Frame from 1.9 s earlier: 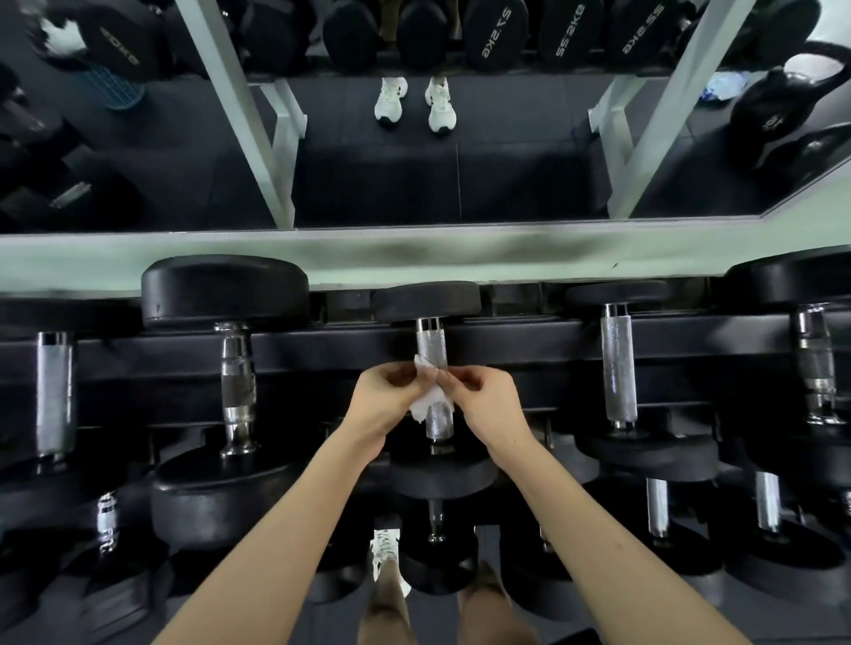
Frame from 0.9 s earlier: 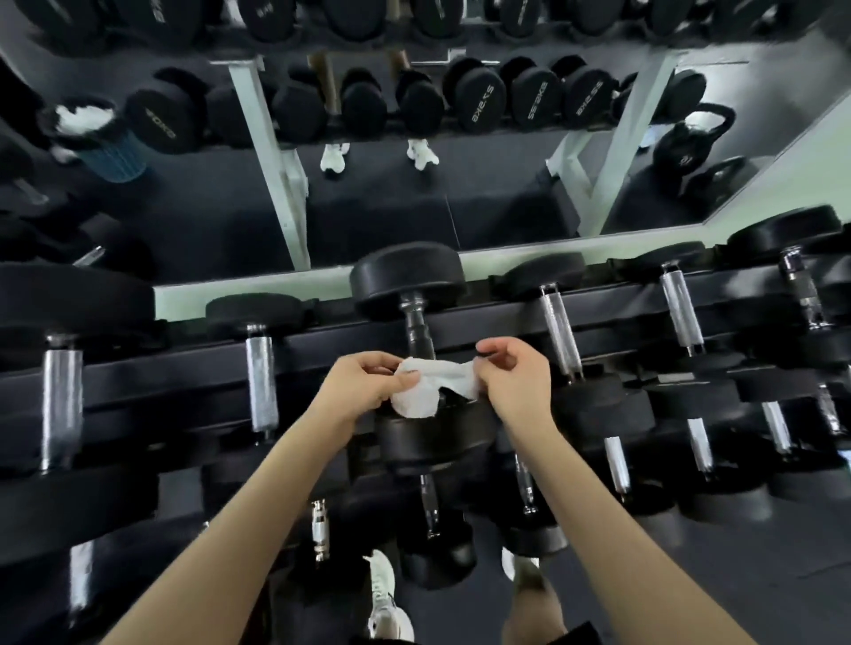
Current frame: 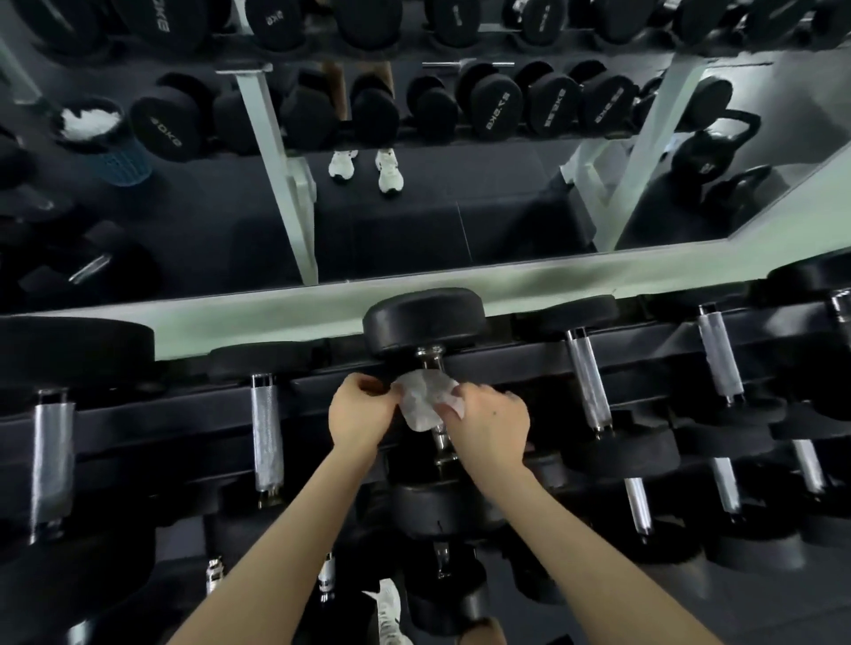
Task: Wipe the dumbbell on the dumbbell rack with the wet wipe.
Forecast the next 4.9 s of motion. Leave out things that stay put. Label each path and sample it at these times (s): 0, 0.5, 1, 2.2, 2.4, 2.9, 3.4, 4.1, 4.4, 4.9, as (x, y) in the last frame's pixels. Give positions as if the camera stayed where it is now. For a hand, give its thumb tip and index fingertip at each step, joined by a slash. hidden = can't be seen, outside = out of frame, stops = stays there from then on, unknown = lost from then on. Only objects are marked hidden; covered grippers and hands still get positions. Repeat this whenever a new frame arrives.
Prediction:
white wet wipe: (427, 398) (433, 387) (439, 390) (429, 390) (433, 389) (441, 413) (443, 438) (443, 439) (444, 439) (441, 372)
left hand: (400, 384)/(384, 385) (423, 382)/(427, 385) (431, 364)/(432, 366) (426, 371)/(427, 368) (426, 370)/(425, 367) (442, 393)/(436, 395) (452, 440)/(449, 427) (455, 443)/(426, 456) (457, 452)/(436, 456) (417, 393)/(417, 383)
right hand: (441, 407)/(453, 412) (435, 387)/(435, 392) (432, 361)/(432, 364) (418, 353)/(426, 368) (424, 365)/(427, 371) (434, 397)/(442, 406) (441, 447)/(469, 449) (431, 447)/(483, 448) (440, 448)/(471, 450) (462, 362)/(452, 369)

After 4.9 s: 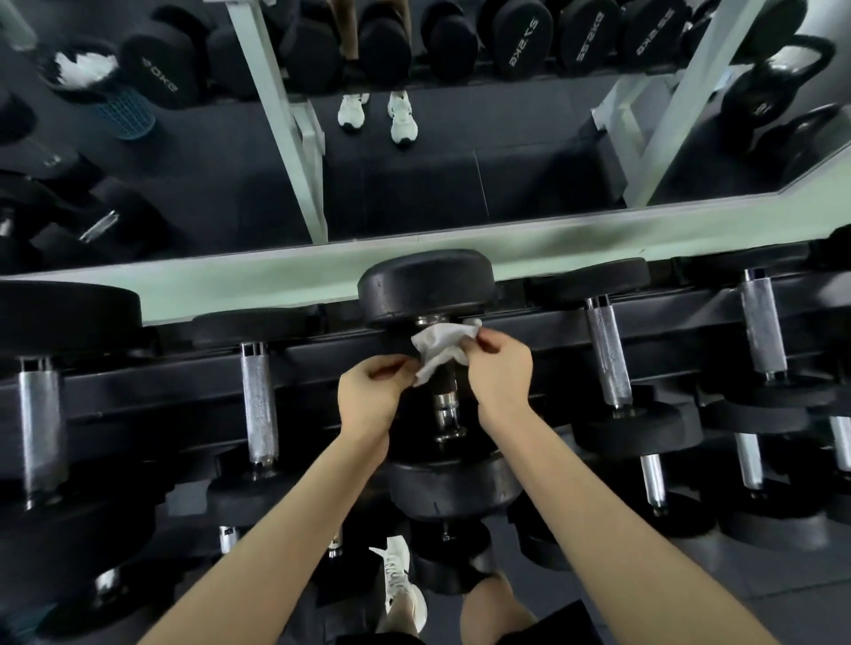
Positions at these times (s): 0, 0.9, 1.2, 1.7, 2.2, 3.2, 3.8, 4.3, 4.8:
white wet wipe: (443, 344) (433, 338) (433, 337) (434, 339) (440, 363) (428, 442) (298, 561) (233, 423) (250, 387)
left hand: (416, 366)/(416, 356) (424, 353)/(418, 338) (428, 331)/(424, 335) (429, 328)/(427, 330) (437, 356)/(436, 352) (414, 439)/(402, 438) (260, 572)/(255, 548) (186, 418)/(173, 420) (237, 389)/(234, 390)
right hand: (467, 333)/(455, 341) (428, 333)/(427, 330) (430, 333)/(428, 328) (432, 330)/(427, 327) (434, 359)/(441, 378) (456, 456)/(466, 427) (341, 519)/(344, 526) (278, 389)/(279, 376) (256, 388)/(273, 372)

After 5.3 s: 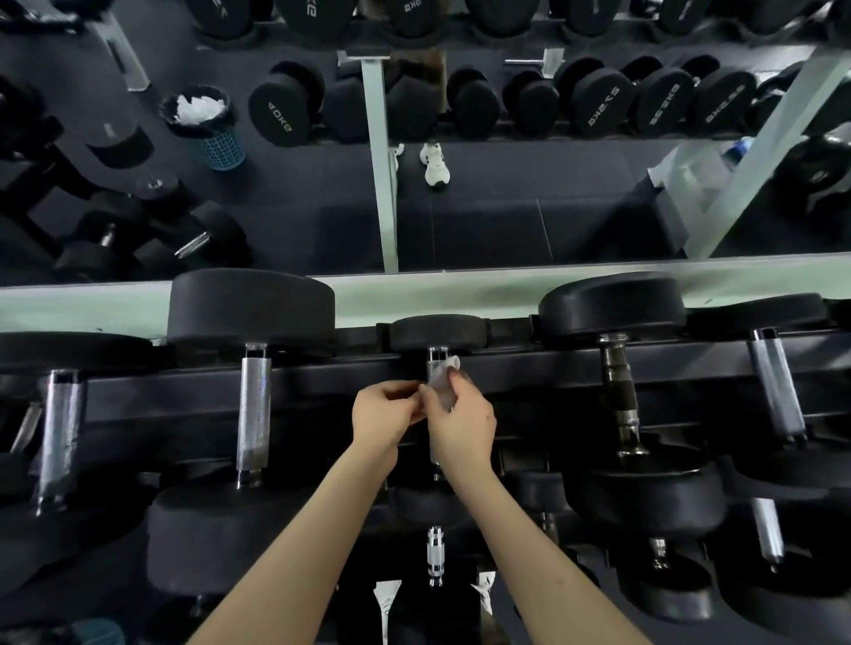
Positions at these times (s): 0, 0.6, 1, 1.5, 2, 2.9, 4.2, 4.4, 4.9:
white wet wipe: (443, 379) (451, 365) (452, 398) (448, 389) (441, 381) (452, 422) (433, 427) (443, 431) (437, 388)
left hand: (424, 395)/(423, 387) (438, 335)/(435, 302) (444, 333)/(450, 307) (442, 335)/(448, 308) (442, 333)/(447, 307) (443, 336)/(448, 304) (421, 338)/(414, 301) (447, 322)/(440, 295) (439, 322)/(433, 298)
right hand: (425, 384)/(439, 368) (450, 378)/(443, 350) (457, 393)/(443, 392) (444, 383)/(434, 358) (442, 371)/(448, 363) (435, 415)/(440, 417) (419, 393)/(441, 373) (449, 409)/(455, 375) (442, 377)/(438, 370)

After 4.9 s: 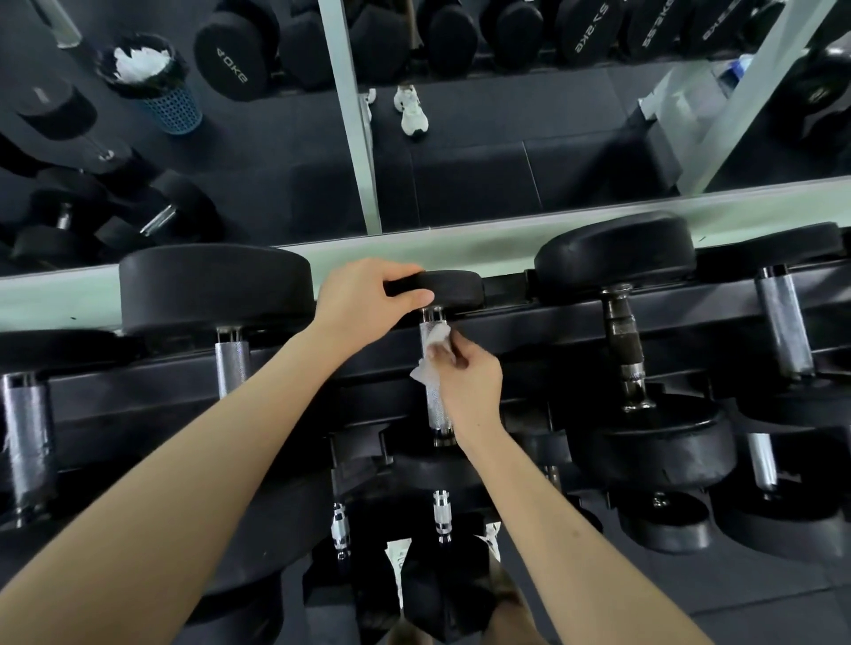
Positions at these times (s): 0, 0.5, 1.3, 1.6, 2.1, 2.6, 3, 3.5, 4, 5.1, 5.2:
white wet wipe: (431, 358) (438, 394) (436, 385) (430, 382) (421, 339) (455, 407) (479, 382) (274, 425) (217, 413) (234, 361) (238, 346)
left hand: (427, 287)/(419, 261) (428, 290)/(418, 263) (423, 307)/(424, 265) (391, 317)/(389, 281) (409, 310)/(403, 270) (406, 311)/(398, 274) (359, 306)/(360, 266) (92, 341)/(100, 312) (138, 361)/(144, 357) (221, 350)/(234, 357) (221, 336)/(234, 343)
right hand: (435, 346)/(431, 338) (431, 381)/(439, 370) (426, 372)/(425, 361) (421, 371)/(422, 368) (414, 325)/(416, 332) (455, 422)/(472, 432) (472, 380)/(471, 355) (280, 428)/(260, 428) (221, 382)/(212, 407) (233, 349)/(224, 359) (232, 335)/(230, 345)

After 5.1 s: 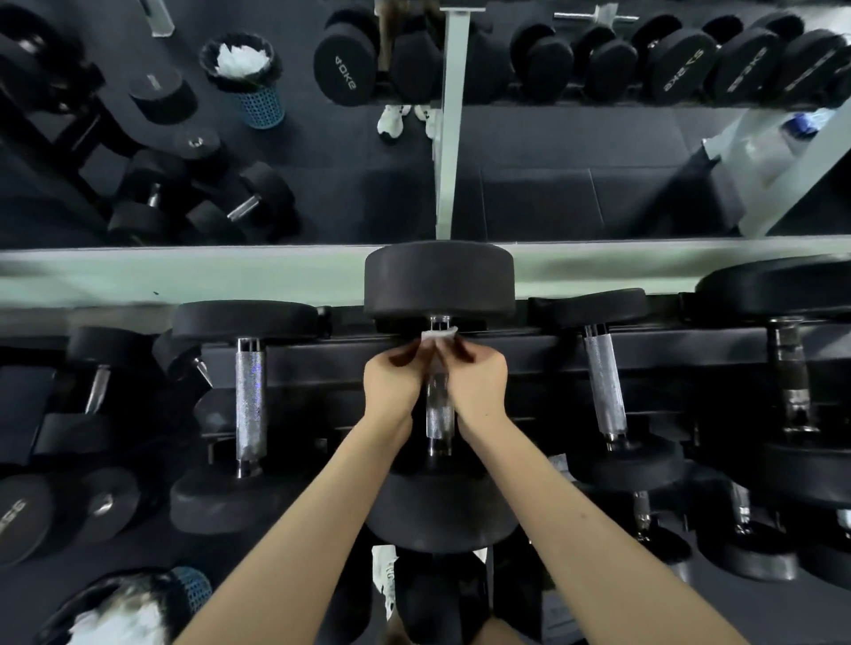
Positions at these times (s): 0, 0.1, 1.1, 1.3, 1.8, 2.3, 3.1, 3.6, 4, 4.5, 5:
white wet wipe: (439, 348) (439, 335) (442, 350) (443, 373) (441, 416) (442, 395) (437, 340) (441, 342) (442, 358) (442, 347) (441, 419)
left hand: (433, 337)/(438, 345) (431, 325)/(431, 332) (435, 349)/(424, 332) (437, 382)/(424, 352) (446, 434)/(426, 440) (443, 413)/(442, 397) (424, 340)/(412, 342) (434, 325)/(430, 330) (439, 340)/(432, 337) (436, 324)/(431, 325) (439, 424)/(432, 431)
right hand: (435, 338)/(428, 346) (436, 325)/(430, 333) (440, 352)/(441, 339) (435, 382)/(434, 375) (431, 435)/(443, 437) (439, 406)/(437, 397) (436, 331)/(465, 332) (442, 325)/(439, 334) (437, 346)/(439, 347) (435, 333)/(442, 330) (433, 434)/(466, 445)

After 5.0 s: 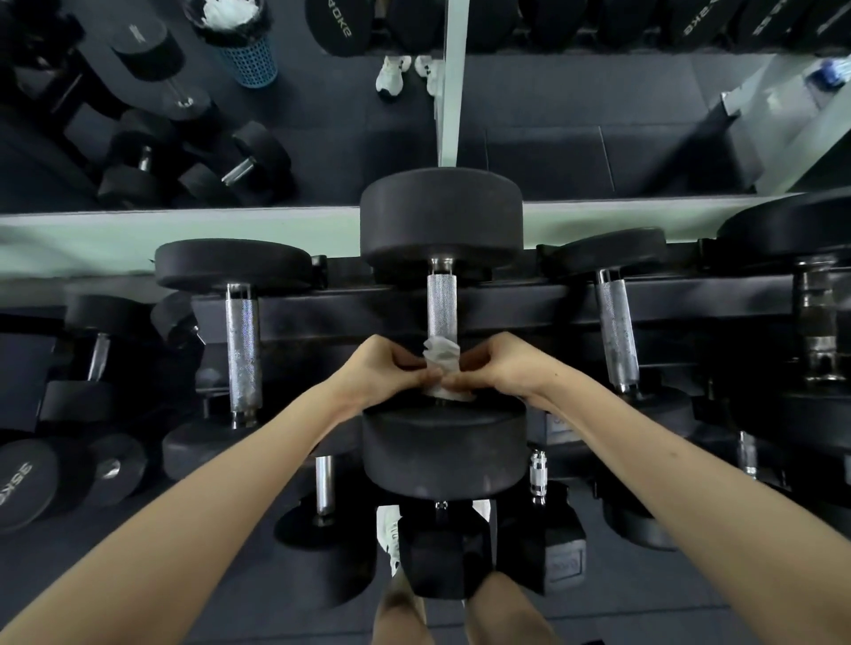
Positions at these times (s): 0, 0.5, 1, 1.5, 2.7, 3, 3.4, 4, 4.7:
white wet wipe: (444, 367) (443, 356) (441, 369) (395, 366) (241, 357) (241, 365) (239, 349) (243, 349) (246, 312)
left hand: (443, 373)/(435, 381) (445, 366)/(436, 366) (450, 383)/(413, 390) (370, 372)/(365, 350) (224, 347)/(221, 341) (233, 345)/(242, 349) (238, 328)/(248, 329) (235, 337)/(236, 340) (235, 291)/(249, 297)
right hand: (437, 383)/(471, 391) (436, 382)/(441, 371) (435, 399)/(454, 392) (418, 385)/(412, 338) (274, 339)/(289, 338) (232, 348)/(242, 365) (231, 330)/(229, 338) (247, 336)/(254, 354) (245, 295)/(243, 297)

